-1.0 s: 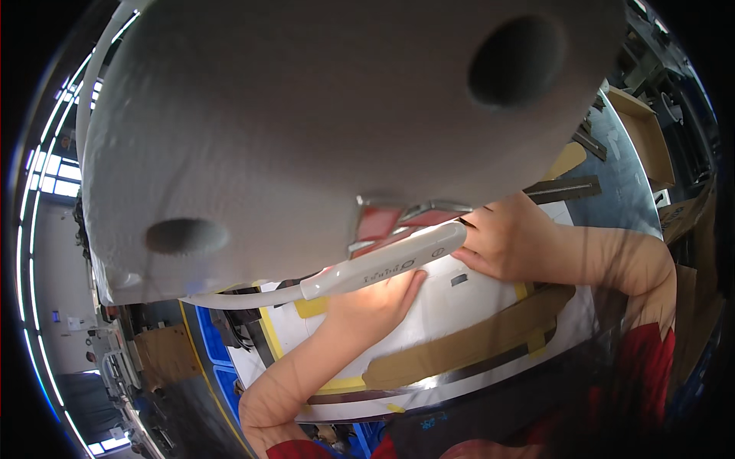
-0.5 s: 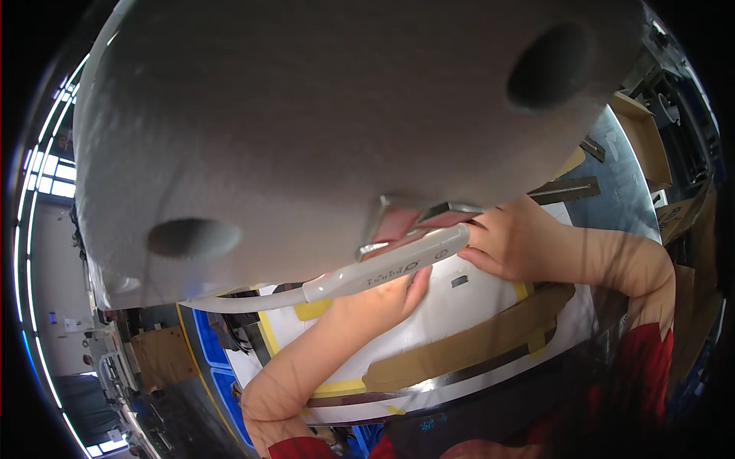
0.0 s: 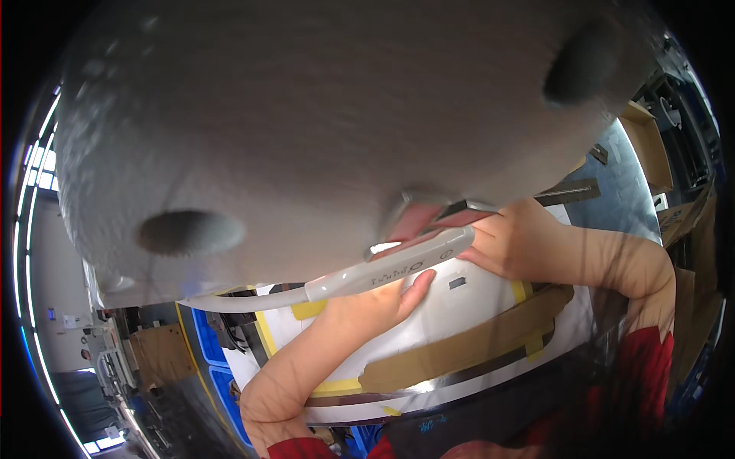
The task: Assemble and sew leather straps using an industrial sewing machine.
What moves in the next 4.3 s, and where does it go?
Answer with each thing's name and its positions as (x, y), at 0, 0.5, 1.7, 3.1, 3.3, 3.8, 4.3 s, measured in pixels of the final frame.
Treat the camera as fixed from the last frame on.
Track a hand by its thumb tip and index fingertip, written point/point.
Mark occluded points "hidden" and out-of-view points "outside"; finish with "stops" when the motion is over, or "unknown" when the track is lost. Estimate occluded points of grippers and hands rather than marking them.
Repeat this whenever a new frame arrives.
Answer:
dark brown leather strap: (551, 195) (548, 194) (464, 270) (566, 215) (572, 216) (599, 182) (584, 177)
left hand: (428, 273)/(420, 240) (429, 274)/(419, 240) (425, 297)/(419, 288) (452, 291)/(438, 283) (454, 286)/(444, 277) (458, 294)/(454, 241) (457, 279)/(438, 230)
right hand: (465, 257)/(453, 226) (465, 254)/(456, 223) (493, 261)/(488, 233) (475, 278)/(466, 262) (481, 272)/(475, 256) (470, 200)/(478, 189) (474, 188)/(479, 165)

